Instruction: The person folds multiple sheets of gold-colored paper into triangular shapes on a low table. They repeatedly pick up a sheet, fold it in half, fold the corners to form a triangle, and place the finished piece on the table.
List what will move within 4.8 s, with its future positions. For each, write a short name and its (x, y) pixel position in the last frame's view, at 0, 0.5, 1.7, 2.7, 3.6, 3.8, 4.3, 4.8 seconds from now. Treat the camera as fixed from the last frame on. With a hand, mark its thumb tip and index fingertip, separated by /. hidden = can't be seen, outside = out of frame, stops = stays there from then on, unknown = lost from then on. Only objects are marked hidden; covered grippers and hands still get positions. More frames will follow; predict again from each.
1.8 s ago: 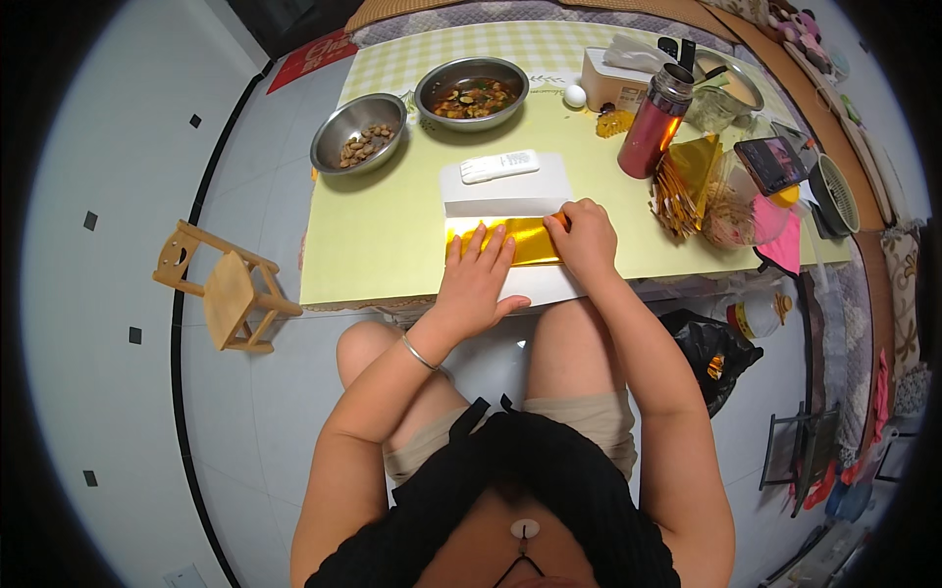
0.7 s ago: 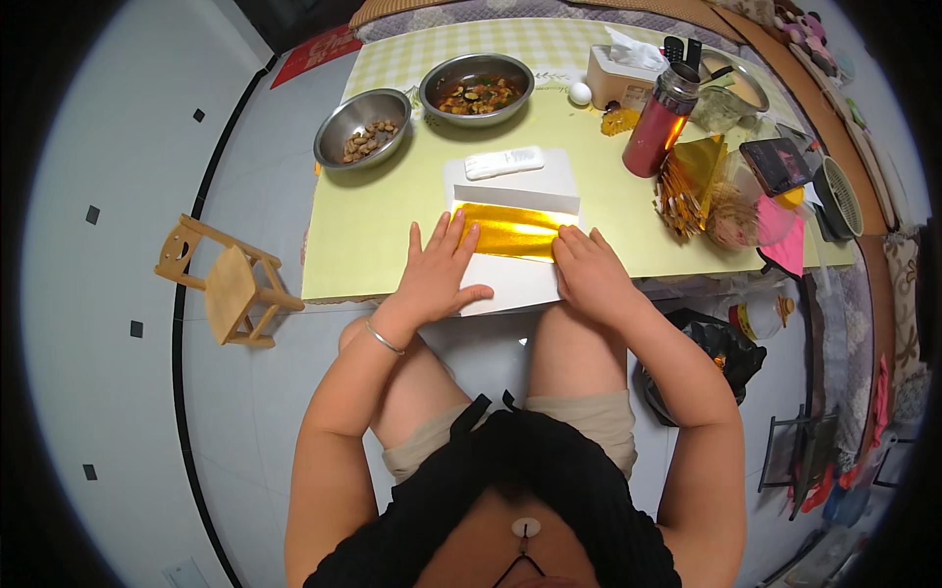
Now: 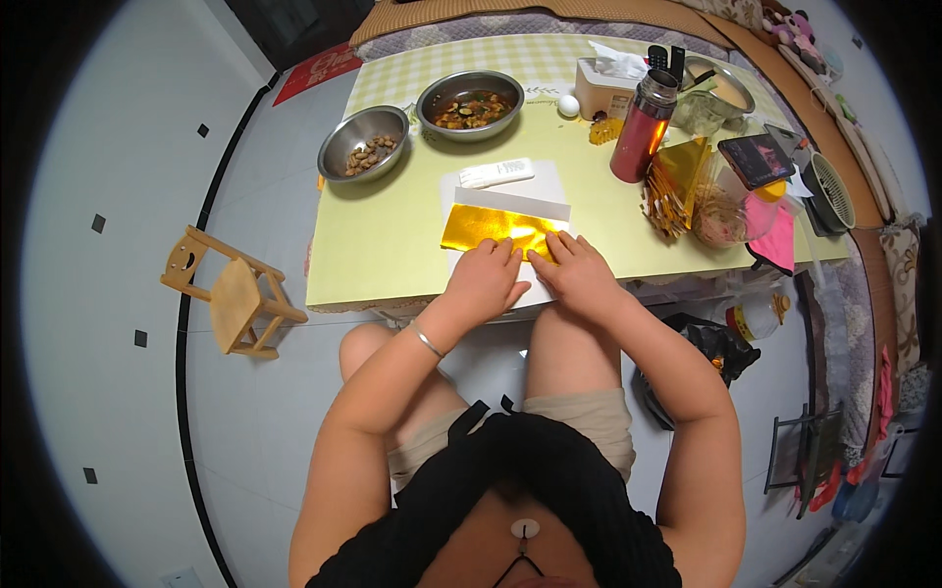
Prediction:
gold foil paper sheet with white back: (506, 229) (509, 227) (505, 226) (498, 238) (506, 255) stops
left hand: (523, 283)/(518, 255) (519, 269)/(510, 262) (511, 244)/(503, 253) (455, 277)/(460, 254) (472, 262)/(470, 247) (467, 260)/(469, 246) (458, 292)/(478, 256) (455, 298)/(482, 255)
right hand: (546, 275)/(537, 251) (560, 273)/(560, 268) (545, 225)/(554, 214) (523, 299)/(509, 254) (498, 283)/(511, 273) (494, 288)/(507, 276) (499, 291)/(508, 279) (498, 304)/(500, 260)

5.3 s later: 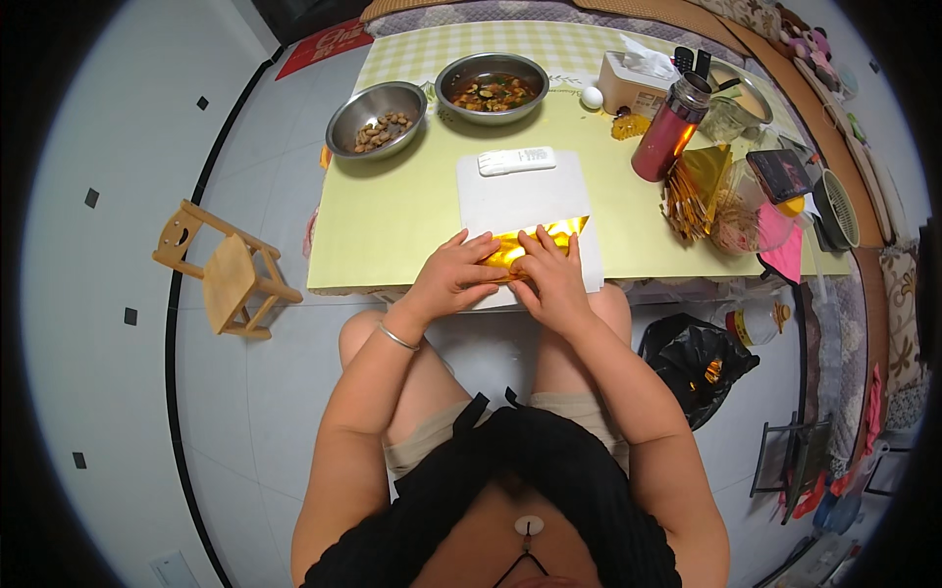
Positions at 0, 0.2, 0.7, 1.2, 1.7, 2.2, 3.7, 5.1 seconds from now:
gold foil paper sheet with white back: (520, 247) (520, 247) (525, 244) (526, 243) (526, 241) (536, 248) (532, 251) (516, 207)
left hand: (491, 293)/(502, 272) (490, 290)/(497, 276) (486, 244)/(479, 243) (486, 244)/(477, 244) (501, 260)/(503, 250) (511, 250)/(501, 244) (520, 331)/(538, 275) (458, 222)/(458, 217)
right hand: (515, 284)/(519, 270) (515, 281)/(520, 270) (525, 262)/(536, 260) (526, 264)/(516, 234) (527, 265)/(517, 235) (560, 254)/(552, 232) (552, 277)/(551, 220) (578, 218)/(572, 211)

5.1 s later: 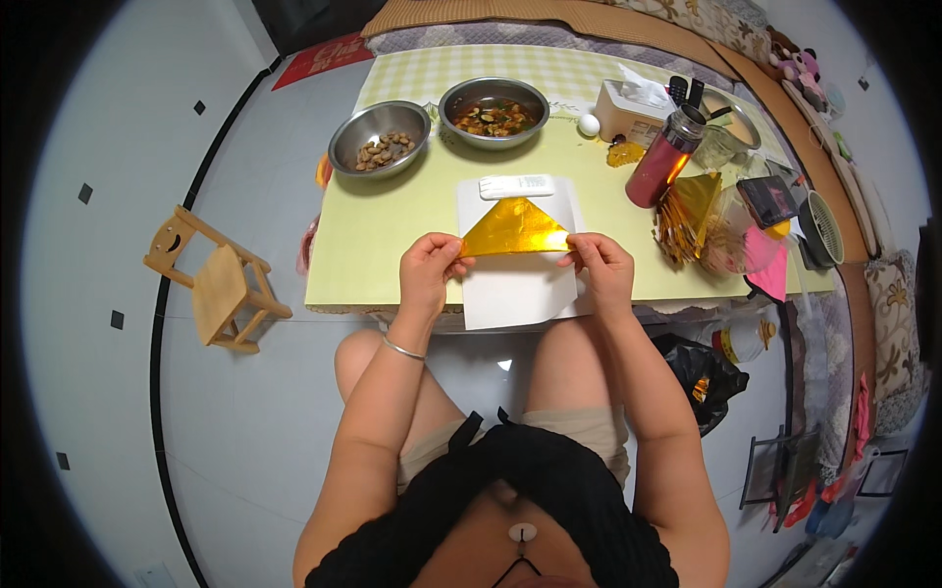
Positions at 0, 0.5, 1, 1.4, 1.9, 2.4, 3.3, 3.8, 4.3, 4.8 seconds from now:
gold foil paper sheet with white back: (515, 231) (536, 252) (667, 192) (698, 197) stops
gold foil paper sheet with white back: (518, 279) (518, 279) (518, 279) (518, 279) (518, 279) (537, 260) (519, 239) stops
left hand: (457, 244)/(456, 239) (476, 266)/(477, 256) (622, 223)/(617, 225) (675, 213)/(671, 220) (592, 230)/(575, 225) (496, 334)/(496, 281) (471, 250)/(455, 259) (492, 261)/(504, 241) (471, 287)/(464, 249) (457, 239)/(455, 227)
right hand: (573, 243)/(568, 235) (586, 263)/(583, 264) (711, 281)/(703, 267) (708, 316)/(699, 309) (639, 307)/(635, 300) (581, 309)/(579, 299) (571, 243)/(582, 253) (571, 240)/(578, 228) (567, 281)/(580, 245) (562, 240)/(565, 222)

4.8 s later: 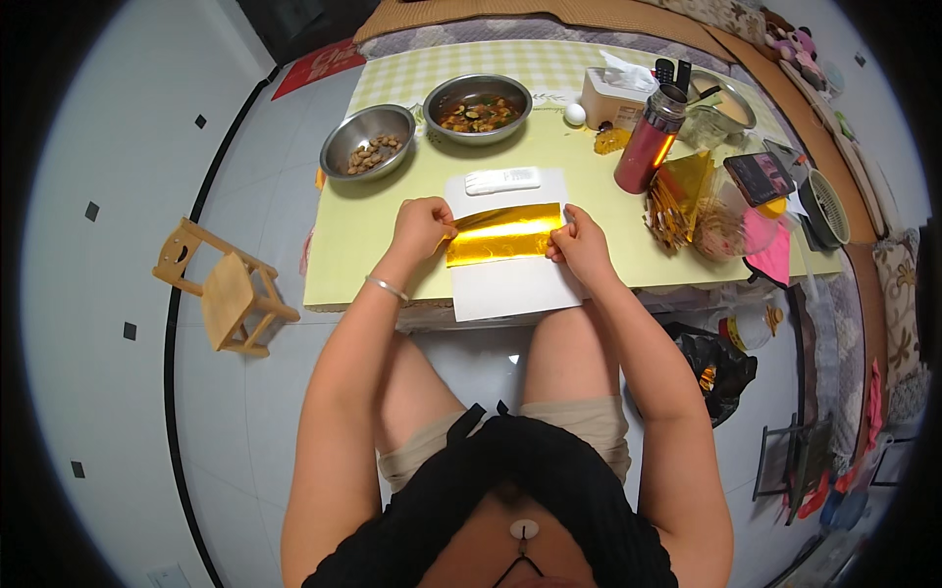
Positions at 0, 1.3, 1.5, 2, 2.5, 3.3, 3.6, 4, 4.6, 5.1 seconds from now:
gold foil paper sheet with white back: (505, 235) (511, 249) (509, 250) (503, 248) (506, 250) (516, 248) (521, 253) (519, 251) (530, 245) (523, 200)
left hand: (449, 235)/(446, 224) (463, 258)/(465, 243) (481, 263)/(500, 247) (511, 293)/(477, 235) (505, 309)/(464, 258) (512, 262)/(505, 259) (508, 283)/(495, 249) (487, 285)/(466, 262) (496, 249)/(492, 250) (468, 164)/(473, 167)
right hand: (553, 231)/(556, 213) (564, 246)/(569, 244) (542, 251)/(539, 228) (536, 286)/(539, 241) (543, 271)/(540, 243) (540, 254)/(536, 242) (519, 292)/(518, 247) (545, 264)/(544, 252) (539, 245)/(542, 229) (545, 240)/(587, 182)

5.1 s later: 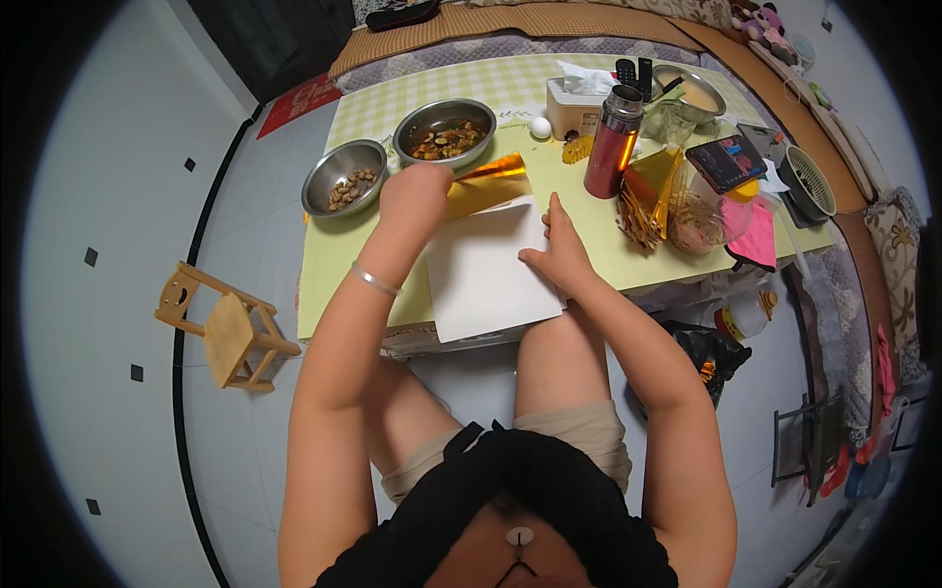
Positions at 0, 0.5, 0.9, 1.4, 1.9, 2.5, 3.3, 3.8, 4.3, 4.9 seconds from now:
gold foil paper sheet with white back: (484, 220) (480, 289) (486, 272) (485, 282) (479, 271) (475, 265) (477, 255) (477, 253) (473, 254) (486, 268)
left hand: (436, 191)/(442, 193) (445, 273)/(466, 271) (481, 339)/(477, 316) (459, 299)/(459, 297) (446, 277)/(445, 277) (437, 273)/(426, 286) (504, 311)/(466, 259) (507, 309)/(463, 258) (508, 322)/(478, 265) (456, 302)/(447, 256)
right hand: (522, 255)/(559, 193) (541, 304)/(522, 292) (515, 323)/(520, 321) (515, 282)/(519, 275) (508, 254)/(515, 250) (491, 234)/(505, 234) (494, 224)/(506, 222) (492, 225)/(505, 220) (482, 282)/(484, 235) (523, 314)/(529, 277)

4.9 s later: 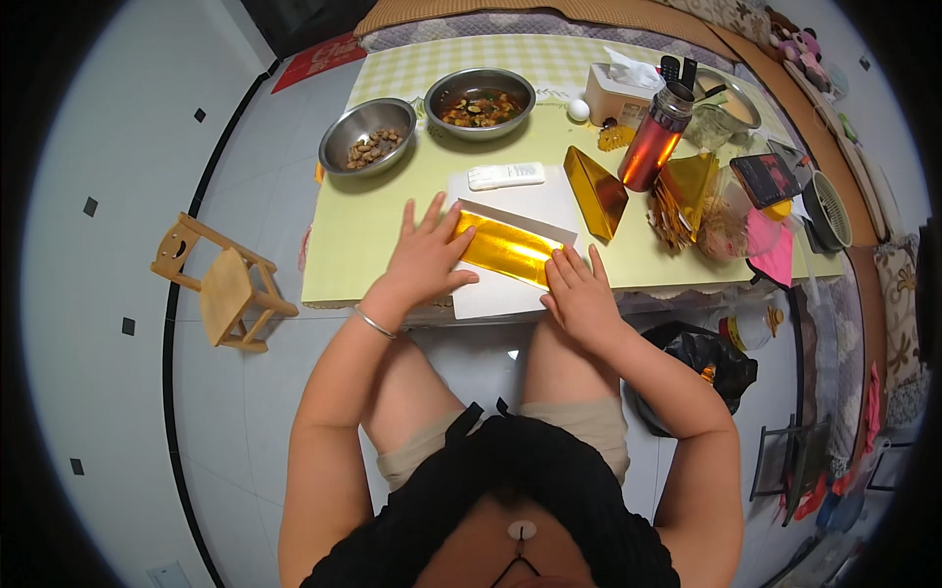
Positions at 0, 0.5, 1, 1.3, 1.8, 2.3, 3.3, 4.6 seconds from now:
gold foil paper sheet with white back: (509, 247) (502, 244) (499, 242) (498, 243) (506, 270) (505, 265) (510, 262) (518, 266)
left hand: (474, 278)/(469, 230) (520, 277)/(510, 276) (511, 264)/(502, 273) (508, 269)/(497, 279) (471, 312)/(482, 285) (461, 293)/(477, 275) (481, 263)/(479, 248) (489, 256)/(495, 210)
right hand: (542, 299)/(552, 261) (550, 263)/(560, 260) (542, 258)/(543, 232) (513, 313)/(516, 256) (548, 314)/(527, 293) (501, 303)/(511, 287) (509, 282)/(515, 267) (544, 247)/(535, 203)

